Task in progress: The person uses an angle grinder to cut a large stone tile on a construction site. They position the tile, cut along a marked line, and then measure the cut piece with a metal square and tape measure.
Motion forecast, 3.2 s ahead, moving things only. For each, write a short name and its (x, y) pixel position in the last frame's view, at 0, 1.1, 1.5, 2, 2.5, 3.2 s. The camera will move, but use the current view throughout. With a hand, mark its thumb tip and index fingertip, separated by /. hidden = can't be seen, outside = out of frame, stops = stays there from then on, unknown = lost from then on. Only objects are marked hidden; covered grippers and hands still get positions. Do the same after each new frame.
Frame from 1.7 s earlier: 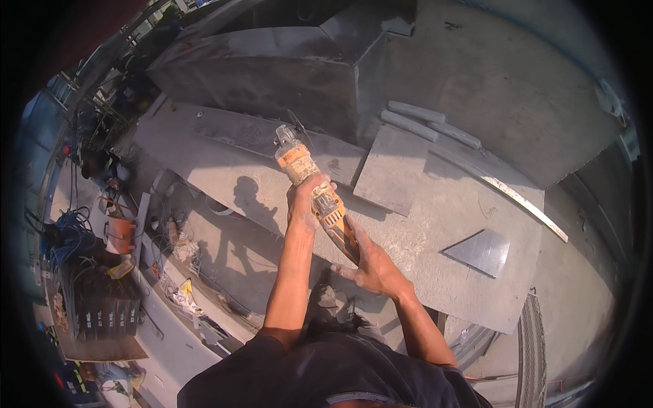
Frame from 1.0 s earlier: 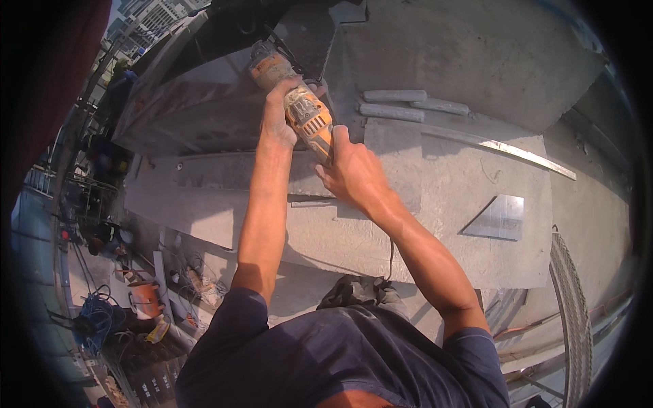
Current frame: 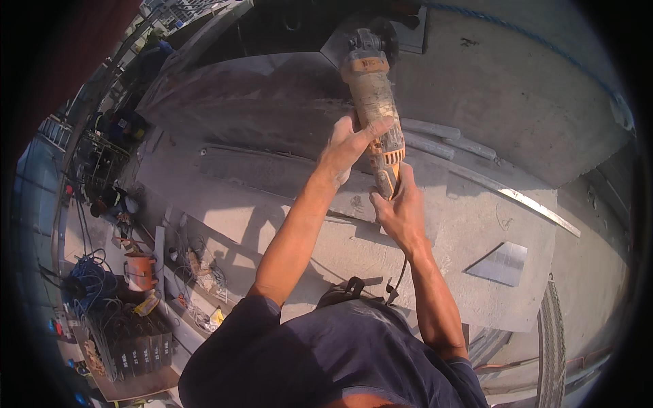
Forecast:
orange angle grinder: (377, 110) (351, 175) (295, 208) (338, 177) (354, 134) (355, 128)
left hand: (390, 123)/(387, 117) (394, 251)/(382, 244) (359, 256)/(341, 251) (356, 194)/(350, 175) (350, 108)/(364, 111) (345, 95)/(347, 100)
right hand: (375, 193)/(390, 172) (373, 253)/(376, 227) (340, 282)/(337, 240) (370, 248)/(374, 206) (373, 217)/(390, 179) (382, 202)/(392, 170)

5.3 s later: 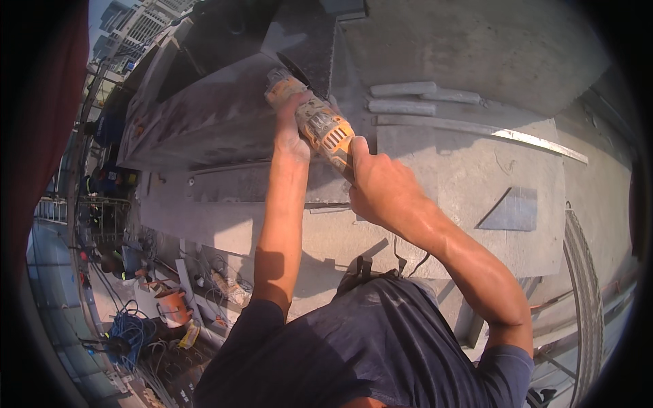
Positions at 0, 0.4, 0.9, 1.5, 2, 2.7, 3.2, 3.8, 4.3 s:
right hand: (368, 183)/(367, 161) (368, 182)/(367, 157) (369, 184)/(369, 158) (368, 181)/(368, 156) (374, 188)/(373, 163) (374, 189)/(373, 163) (374, 190)/(372, 163) (378, 196)/(376, 169) (376, 190)/(372, 163)

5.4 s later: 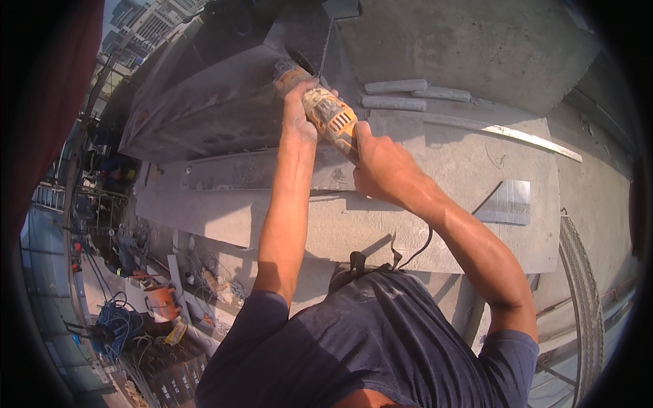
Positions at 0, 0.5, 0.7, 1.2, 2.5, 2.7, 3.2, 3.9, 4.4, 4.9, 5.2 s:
orange angle grinder: (321, 106) (320, 109) (311, 94) (435, 125) (469, 178) (470, 177) (472, 184) (469, 172) stops
large dark mitred stone tile: (305, 28) (305, 28) (305, 28) (305, 28) (305, 28) (305, 28) (305, 28) (318, 40) (309, 44) (311, 54) (311, 49)
left hand: (314, 79)/(320, 85) (315, 81)/(319, 86) (308, 65)/(312, 70) (447, 119)/(437, 113) (220, 170)/(220, 162) (250, 113)/(252, 112) (255, 37)/(254, 38) (287, 23)/(285, 24) (287, 28)/(285, 30) (276, 33)/(271, 39) (277, 35)/(273, 49)
right hand: (369, 169)/(367, 143) (369, 169)/(367, 143) (362, 157)/(363, 131) (420, 208)/(424, 188) (463, 210)/(467, 207) (459, 215)/(472, 208) (460, 226)/(477, 216) (312, 37)/(314, 27) (312, 45)/(312, 33) (413, 175)/(431, 170) (396, 240)/(428, 250)

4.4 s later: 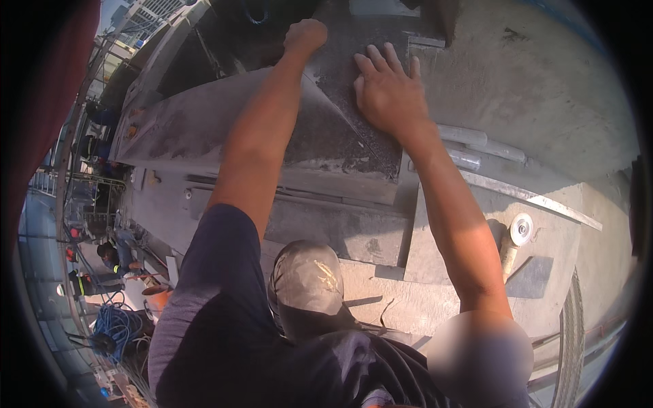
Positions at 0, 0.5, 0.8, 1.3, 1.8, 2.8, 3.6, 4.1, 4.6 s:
large dark mitred stone tile: (354, 71) (344, 76) (348, 71) (363, 85) (366, 60) (351, 48) (347, 39) (351, 33) (355, 25)
left hand: (311, 30)/(307, 31) (296, 36)/(288, 43) (298, 40)/(291, 59) (301, 46)/(297, 51) (311, 48)/(305, 63) (320, 43)/(314, 60) (307, 76)/(298, 77) (306, 79)/(304, 79) (308, 86)/(312, 88)
right hand: (360, 76)/(359, 53) (450, 251)/(470, 245) (415, 300)/(444, 307) (406, 304)/(444, 313) (463, 281)/(467, 284) (338, 89)/(345, 60) (358, 48)/(370, 25) (373, 43)/(388, 23) (366, 49)/(379, 27)

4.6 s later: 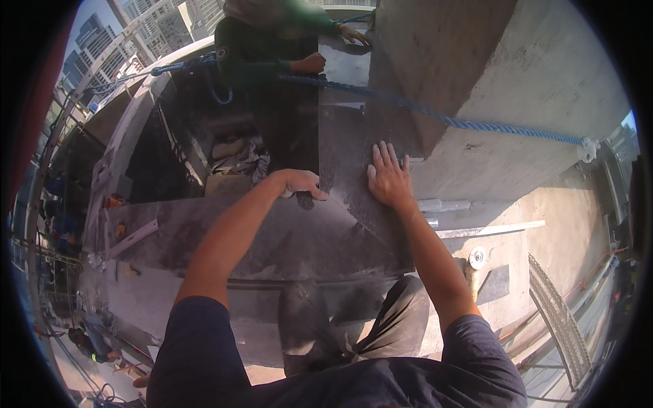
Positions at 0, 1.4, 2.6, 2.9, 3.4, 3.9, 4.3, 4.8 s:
large dark mitred stone tile: (359, 143) (374, 155) (365, 164) (363, 170) stops
left hand: (327, 199)/(321, 194) (333, 197)/(313, 199) (328, 153)/(315, 153) (391, 282)/(389, 253) (271, 375)/(270, 367) outside outside (293, 389)/(294, 386)
right hand: (372, 168)/(378, 146) (312, 160)/(325, 160) (380, 253)/(386, 225) (410, 290)/(412, 269) (389, 334)/(396, 319) (402, 259)/(410, 248) (381, 172)/(390, 176) (392, 221)/(412, 206)

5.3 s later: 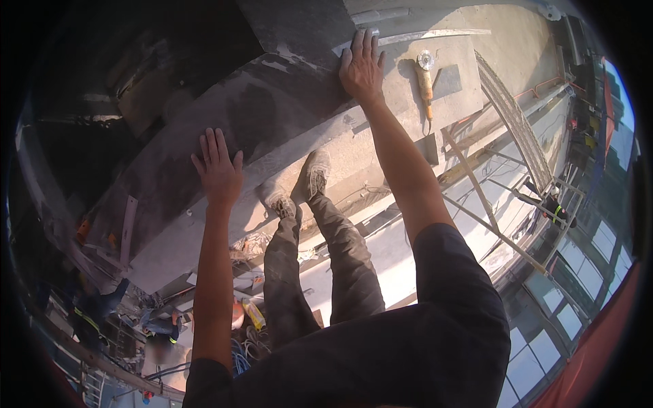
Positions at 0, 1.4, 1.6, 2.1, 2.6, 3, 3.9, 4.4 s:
left hand: (241, 155)/(219, 134) (230, 332)/(227, 330) (233, 339)/(228, 338) (162, 242)/(142, 236) (164, 224)/(131, 191) (168, 227)/(136, 193) stops
right hand: (342, 56)/(356, 37) (334, 39)/(350, 21) (338, 54)/(352, 33) (340, 54)/(357, 33) (345, 48)/(348, 42) (275, 4)/(281, 4) outside outside

